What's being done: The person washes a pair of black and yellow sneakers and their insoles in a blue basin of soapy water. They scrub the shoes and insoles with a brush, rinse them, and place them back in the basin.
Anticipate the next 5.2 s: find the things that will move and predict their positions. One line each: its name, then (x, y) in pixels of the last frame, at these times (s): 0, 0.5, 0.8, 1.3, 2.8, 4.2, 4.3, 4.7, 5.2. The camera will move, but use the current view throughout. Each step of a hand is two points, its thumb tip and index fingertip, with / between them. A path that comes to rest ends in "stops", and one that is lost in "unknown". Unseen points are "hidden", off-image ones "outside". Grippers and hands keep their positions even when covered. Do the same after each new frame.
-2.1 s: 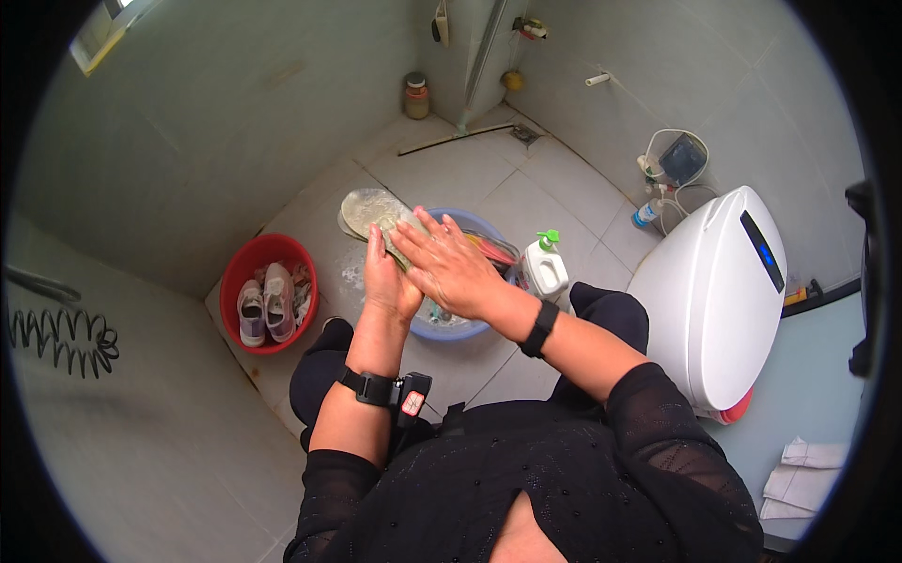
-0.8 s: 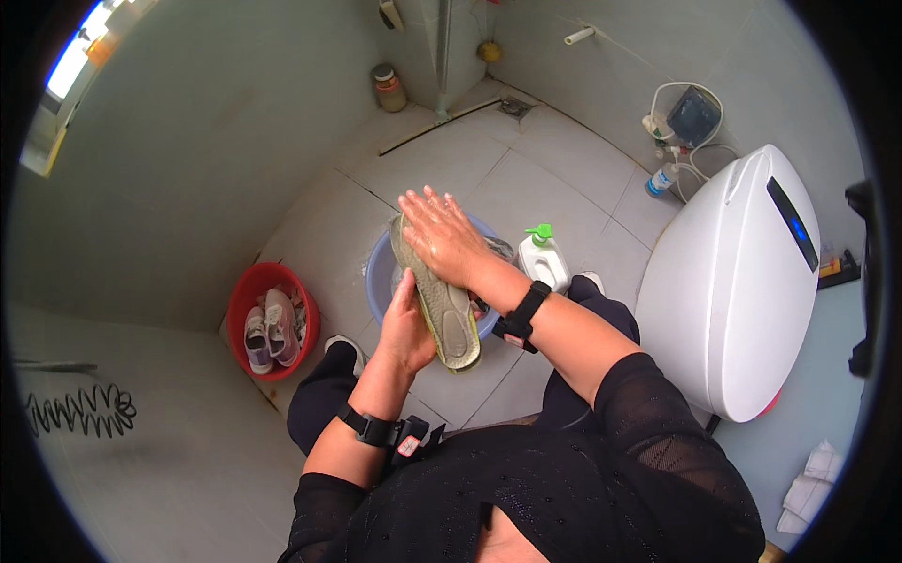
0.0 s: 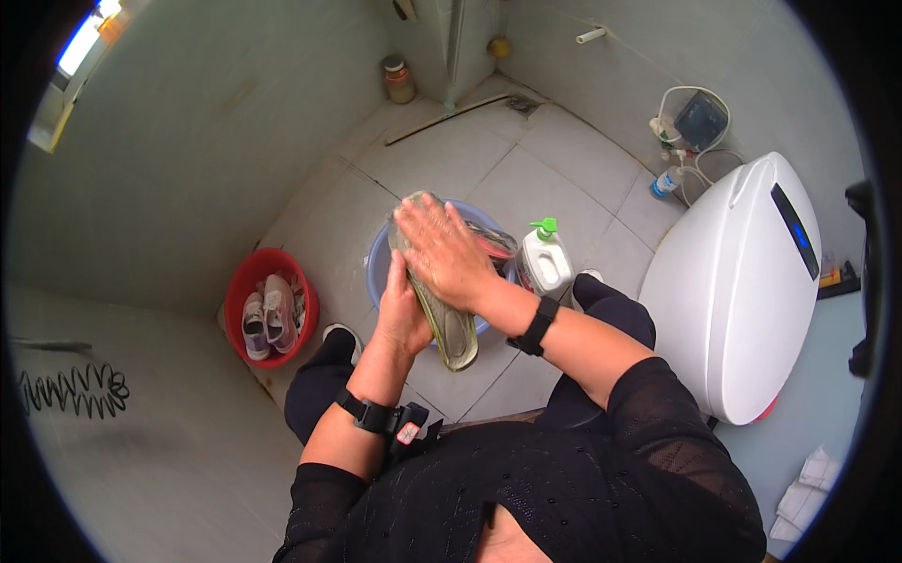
grey-green insole with yellow edge: (441, 291) (421, 259) (420, 260) (417, 260) (453, 303) (438, 293) (437, 291) (448, 296) (449, 293)
grey-green insole with yellow edge: (400, 251) (415, 262) (413, 263) (410, 263) hidden hidden hidden (439, 296) (439, 293)
left hand: (393, 248)/(444, 239) (356, 246)/(429, 245) (355, 246)/(428, 237) (361, 242)/(424, 227) (409, 253)/(459, 255) (393, 247)/(436, 234) (393, 247)/(437, 233) (414, 248)/(447, 246) (422, 251)/(450, 249)
right hand: (409, 253)/(402, 214) (408, 301)/(389, 287) (410, 299)/(386, 288) (411, 325)/(385, 318) (423, 236)/(432, 193) (413, 277)/(412, 229) (411, 273)/(411, 226) (429, 216)/(416, 212) (439, 207)/(441, 219)

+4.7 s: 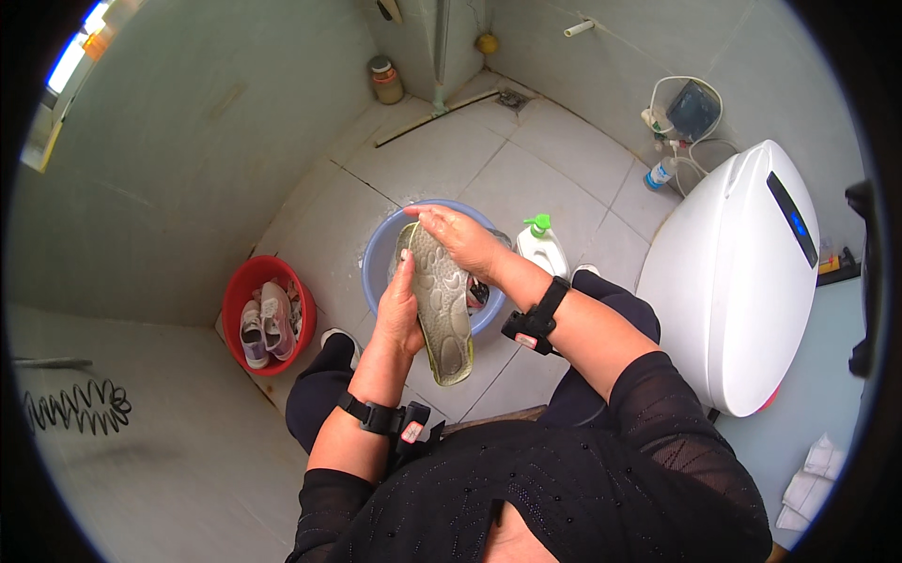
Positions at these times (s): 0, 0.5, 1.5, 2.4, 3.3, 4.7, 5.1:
grey-green insole with yellow edge: (443, 298) (444, 296) (464, 256) (402, 231) (430, 277) (422, 262) (334, 238)
grey-green insole with yellow edge: (434, 298) (434, 296) (380, 288) (399, 284) (438, 290) (421, 275) (336, 259)
left hand: (406, 251)/(440, 248) (415, 255)/(443, 250) (362, 250)/(382, 229) (351, 244)/(370, 232) (433, 282)/(431, 255) (410, 262)/(406, 236) (318, 250)/(312, 229)
right hand: (420, 219)/(408, 214) (430, 209)/(432, 221) (445, 204)/(445, 217) (410, 263)/(401, 283) (404, 266)/(391, 234) (418, 234)/(423, 218) (434, 239)/(433, 231)

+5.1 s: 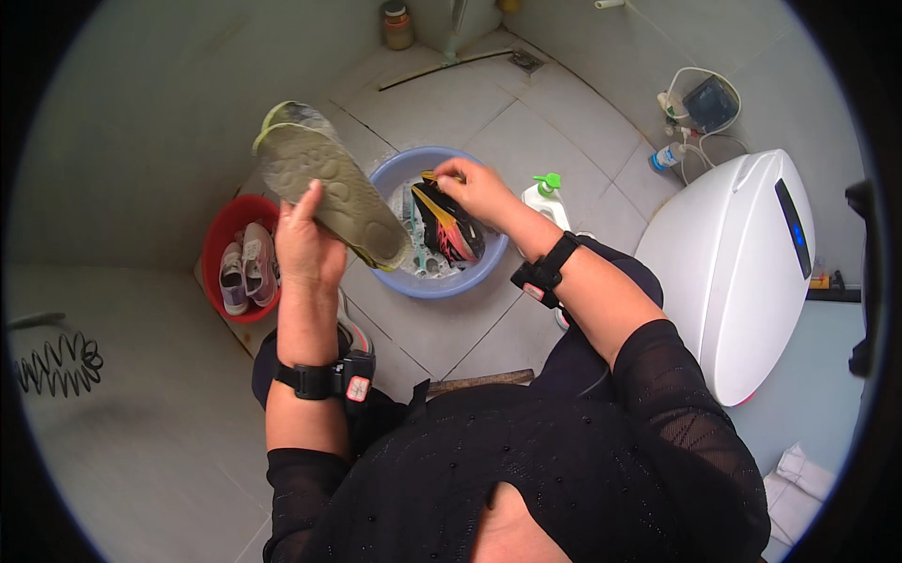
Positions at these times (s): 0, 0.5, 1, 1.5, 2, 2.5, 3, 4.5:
grey-green insole with yellow edge: (335, 172) (288, 211) (306, 223) (311, 200) (342, 225) hidden hidden hidden
grey-green insole with yellow edge: (335, 194) (291, 228) (308, 239) (314, 205) (345, 232) (405, 225) (405, 226) (430, 245)
teal scrub brush: (413, 225) (413, 225) (412, 233) (412, 204) (403, 167) (369, 235) (368, 269) (409, 281)
left hand: (317, 183)/(312, 161) (256, 217)/(267, 199) (263, 234)/(294, 212) (250, 199)/(284, 159) (276, 221)/(301, 181) (352, 195)/(398, 173) (346, 201)/(400, 177) (362, 204)/(422, 186)
right hand: (439, 185)/(438, 177) (419, 244)/(424, 235) (416, 257)/(424, 254) (432, 219)/(434, 224) (438, 192)/(430, 177) (456, 249)/(427, 217) (455, 279)/(419, 251) (478, 283)/(446, 251)

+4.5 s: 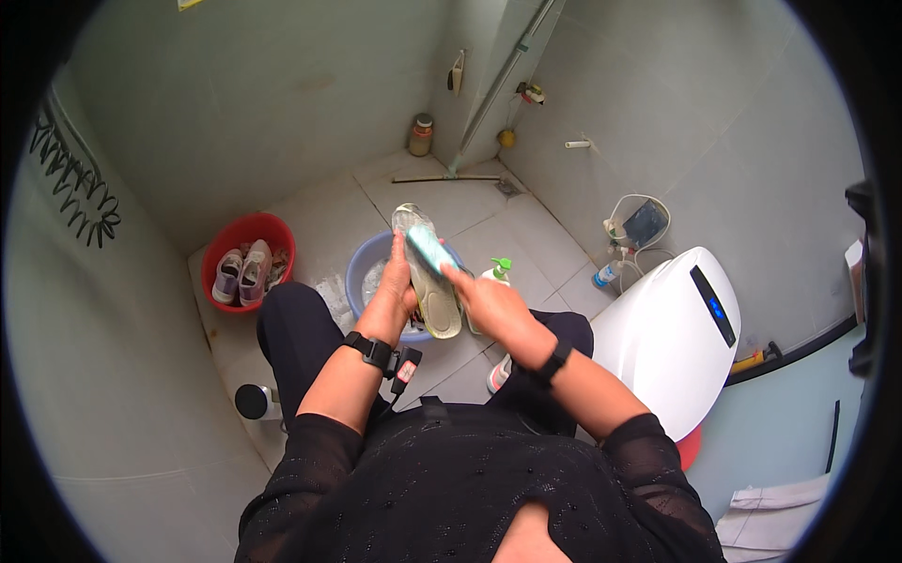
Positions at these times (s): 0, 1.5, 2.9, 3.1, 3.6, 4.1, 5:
grey-green insole with yellow edge: (428, 274) (416, 288) (415, 278) (421, 281) (425, 285) (428, 285) (411, 279)
teal scrub brush: (437, 256) (407, 240) (425, 271) (421, 230) (421, 236) (411, 233) (414, 279)
left hand: (394, 229)/(433, 234) (380, 250)/(417, 245) (376, 246)/(418, 244) (384, 245)/(420, 243) (385, 246)/(419, 246) (391, 246)/(430, 246) (379, 246)/(420, 244)
right hand: (466, 290)/(448, 266) (423, 270)/(411, 249) (445, 304)/(430, 275) (436, 263)/(427, 236) (438, 273)/(426, 246) (439, 270)/(420, 241) (436, 310)/(420, 284)

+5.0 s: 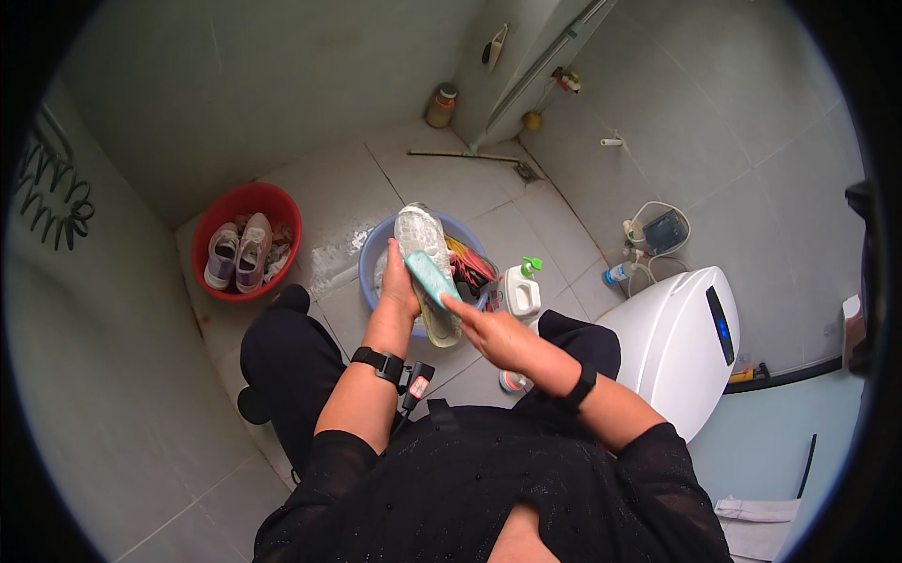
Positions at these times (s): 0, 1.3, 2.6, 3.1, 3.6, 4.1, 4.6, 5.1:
grey-green insole with yellow edge: (428, 276) (446, 283) (438, 277) (441, 276) (441, 273) (447, 279) (459, 300) (454, 297)
teal scrub brush: (437, 284) (424, 258) (453, 282) (450, 261) (463, 236) (458, 218) (456, 223) (460, 230)
left hand: (396, 237)/(441, 237) (402, 238)/(445, 241) (395, 233)/(446, 235) (404, 230)/(446, 235) (414, 232)/(446, 229) (430, 244)/(450, 241) (462, 273)/(458, 248) (462, 282)/(459, 257)
right hand: (460, 321)/(444, 290) (450, 306)/(435, 272) (476, 323)/(462, 290) (471, 306)/(460, 274) (476, 278)/(469, 248) (466, 255)/(460, 222) (467, 266)/(460, 237) (471, 268)/(464, 237)

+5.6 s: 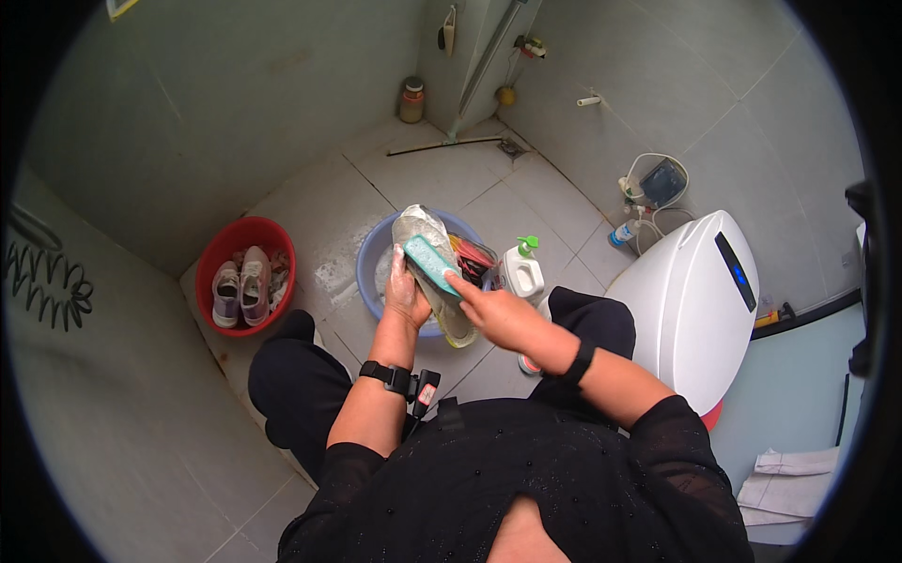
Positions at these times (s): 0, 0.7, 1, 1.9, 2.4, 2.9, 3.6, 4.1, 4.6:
grey-green insole with yellow edge: (434, 276) (440, 283) (428, 279) (440, 279) (404, 248) (430, 232) (447, 272) (434, 267) (429, 263)
teal scrub brush: (437, 269) (425, 235) (432, 282) (425, 238) (494, 237) (510, 200) (467, 158) (431, 219) (433, 223)
left hand: (399, 243)/(434, 234) (394, 249)/(429, 235) (387, 247)/(429, 233) (388, 245)/(431, 232) (352, 243)/(384, 218) (334, 253)/(393, 216) (421, 249)/(470, 245) (402, 246)/(440, 233) (401, 244)/(430, 231)
right hand: (467, 299)/(452, 264) (454, 268)/(436, 235) (461, 313)/(444, 281) (455, 273)/(439, 245) (479, 272)/(493, 250) (499, 225)/(503, 215) (470, 199)/(478, 165) (462, 267)/(442, 236) (461, 266)/(445, 237)

